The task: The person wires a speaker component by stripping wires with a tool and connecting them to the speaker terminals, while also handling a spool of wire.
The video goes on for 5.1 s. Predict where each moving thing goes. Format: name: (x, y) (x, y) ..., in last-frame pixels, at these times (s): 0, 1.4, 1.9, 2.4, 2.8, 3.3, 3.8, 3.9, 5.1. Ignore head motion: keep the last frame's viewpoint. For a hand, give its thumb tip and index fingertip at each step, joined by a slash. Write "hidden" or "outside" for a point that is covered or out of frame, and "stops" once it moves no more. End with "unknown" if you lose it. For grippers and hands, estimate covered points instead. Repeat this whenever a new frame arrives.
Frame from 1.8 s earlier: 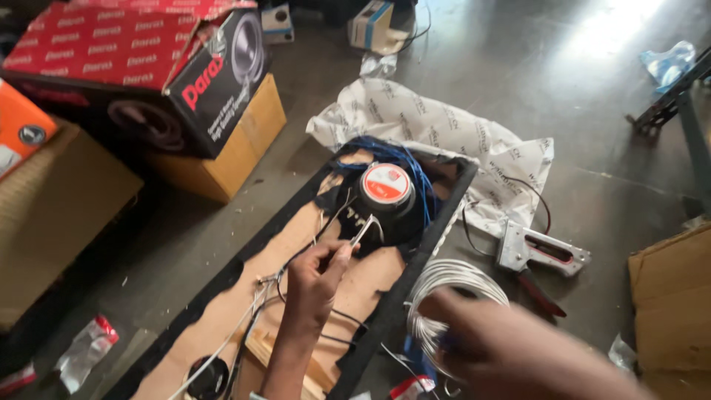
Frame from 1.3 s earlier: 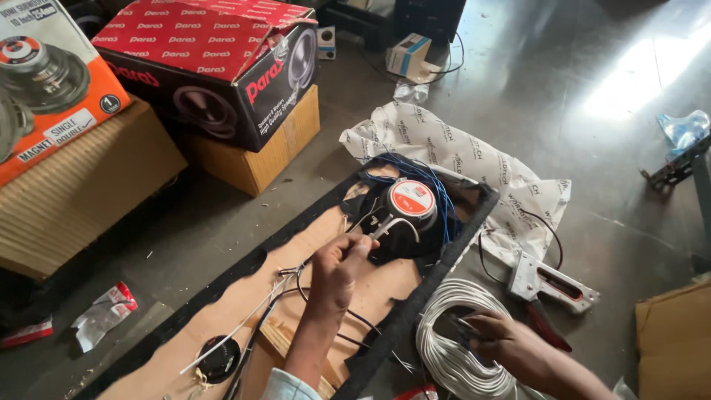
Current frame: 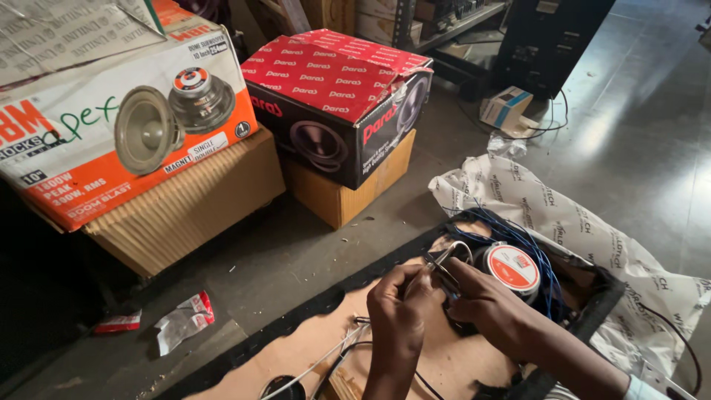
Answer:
blue-handled wire stripper: (447, 276) (588, 365) (555, 378) outside outside outside outside outside outside
bunch of white speaker wires: (447, 252) (461, 348) (475, 336) (474, 350) (472, 361) (478, 352) (487, 356) stops
left hand: (425, 275)/(430, 278) (473, 359)/(481, 355) (485, 351)/(501, 353) (512, 377)/(504, 383) (496, 379)/(489, 382) (510, 382)/(513, 394) (511, 377)/(518, 390) stops
right hand: (454, 310)/(440, 282) (581, 384)/(589, 368) (535, 349)/(535, 358) (533, 386)/(523, 387) (519, 396)/(516, 396) (528, 397)/(523, 395) outside outside outside

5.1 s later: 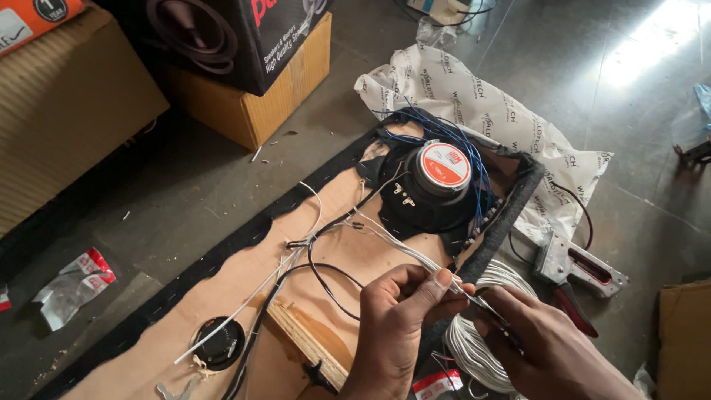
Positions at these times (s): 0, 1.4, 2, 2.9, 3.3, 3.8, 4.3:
blue-handled wire stripper: (494, 317) (489, 314) (493, 320) (492, 321) (512, 319) (505, 287) (504, 285)
left hand: (442, 271)/(454, 284) (443, 272)/(452, 281) (447, 274)/(456, 287) (448, 277)/(456, 289) (446, 276)/(449, 287) (449, 278)/(454, 289) (452, 283)/(457, 294)
right hand: (476, 329)/(474, 301) (476, 327)/(476, 306) (473, 331)/(471, 305) (467, 334)/(468, 310) (486, 325)/(487, 305) (473, 297)/(474, 293) (473, 295)/(476, 296)

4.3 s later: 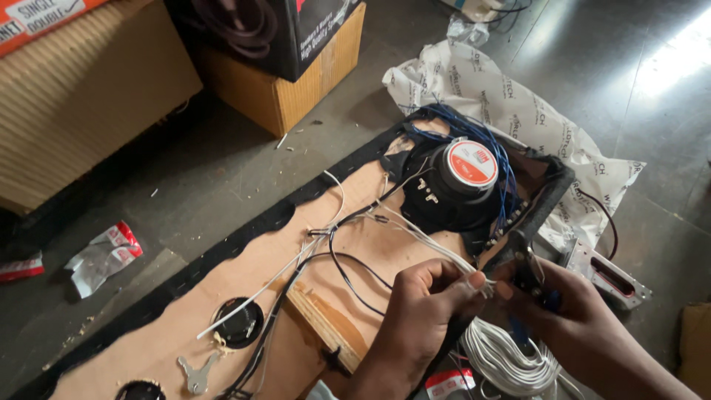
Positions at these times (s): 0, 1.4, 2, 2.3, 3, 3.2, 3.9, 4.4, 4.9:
blue-handled wire stripper: (531, 283) (498, 290) (469, 202) (535, 202) (502, 257) (500, 258) (502, 239) (517, 197) (522, 256)
bunch of white speaker wires: (444, 251) (446, 248) (447, 231) (423, 209) (431, 217) (428, 219) (431, 217) (450, 215) (451, 235)
left hand: (480, 276)/(483, 288) (479, 282)/(481, 294) (472, 280)/(473, 290) (444, 253)/(450, 255) (453, 253)/(454, 249) (450, 254)/(458, 252) (459, 260)/(463, 262) (452, 275)/(450, 280) (443, 216)/(452, 211)
right hand: (498, 291)/(500, 292) (499, 303)/(493, 280) (478, 218)/(475, 198) (504, 224)/(502, 205) (467, 255)/(476, 273) (468, 256)/(468, 268) (476, 260)/(475, 252) (510, 207)/(518, 196) (502, 260)/(500, 243)

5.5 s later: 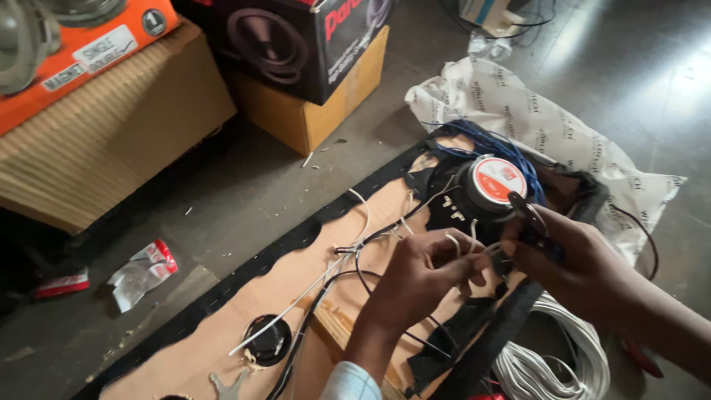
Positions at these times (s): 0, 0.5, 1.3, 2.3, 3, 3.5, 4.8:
blue-handled wire stripper: (533, 227) (535, 222) (526, 224) (521, 204) (514, 234) (510, 247) (467, 296)
bunch of white speaker wires: (472, 247) (469, 240) (462, 239) (466, 237) (447, 241) (449, 249) (407, 258)
left hand: (483, 259)/(487, 262) (473, 246)/(477, 247) (469, 242)/(477, 246) (468, 276)/(466, 248) (432, 244)/(451, 220) (456, 244)/(440, 242) (387, 230)/(392, 230)
right hand: (512, 254)/(513, 249) (505, 246)/(496, 230) (499, 250)/(492, 237) (497, 223)/(501, 224) (491, 252)/(491, 237) (489, 262)/(493, 245) (468, 317)/(464, 301)

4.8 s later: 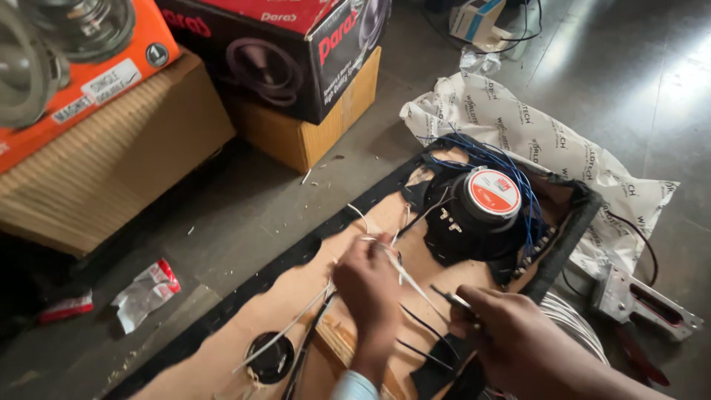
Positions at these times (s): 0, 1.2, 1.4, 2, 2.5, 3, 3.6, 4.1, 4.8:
blue-handled wire stripper: (461, 306) (528, 234) (541, 217) (482, 253) (474, 262) (471, 260) (482, 254) (464, 241) (476, 131)
bunch of white speaker wires: (402, 270) (450, 219) (455, 223) (451, 228) (448, 235) (448, 235) (449, 226) (433, 227) (443, 269)
left hand: (381, 243)/(386, 243) (486, 259)/(498, 241) (471, 250)/(477, 245) (456, 253)/(462, 256) (451, 261)/(463, 272) (443, 256)/(456, 275) (478, 263)/(458, 258) (449, 243)/(423, 256) (442, 241)/(417, 263)
right hand: (463, 326)/(458, 310) (512, 245)/(524, 238) (510, 238)/(516, 232) (499, 278)/(475, 239) (502, 285)/(473, 253) (497, 282)/(469, 251) (500, 285)/(476, 251) (492, 268)/(463, 238) (471, 144)/(467, 138)

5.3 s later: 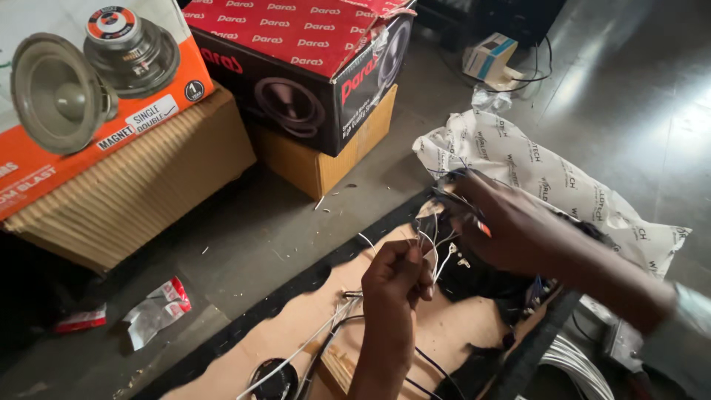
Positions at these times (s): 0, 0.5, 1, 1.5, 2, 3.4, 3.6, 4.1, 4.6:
blue-handled wire stripper: (464, 204) (461, 254) (463, 257) (461, 269) (463, 271) (551, 223) hidden hidden hidden
bunch of white speaker wires: (434, 251) (444, 253) (442, 247) (443, 247) (444, 245) (437, 257) (454, 260) (468, 262) (468, 268)
left hand: (416, 251)/(429, 251) (430, 260)/(437, 259) (434, 262)/(439, 263) (434, 269)/(440, 268) (435, 268)/(437, 265) (417, 258)/(416, 262) (439, 265)/(453, 259) (465, 283)/(465, 277) (464, 282)/(476, 285)
right hand: (459, 222)/(455, 198) (474, 274)/(450, 237) (461, 278)/(460, 264) (458, 286)/(460, 270) (464, 291)/(464, 272) (551, 270)/(554, 216) (619, 361)/(619, 326) (492, 283)/(481, 270) (490, 279)/(478, 274)

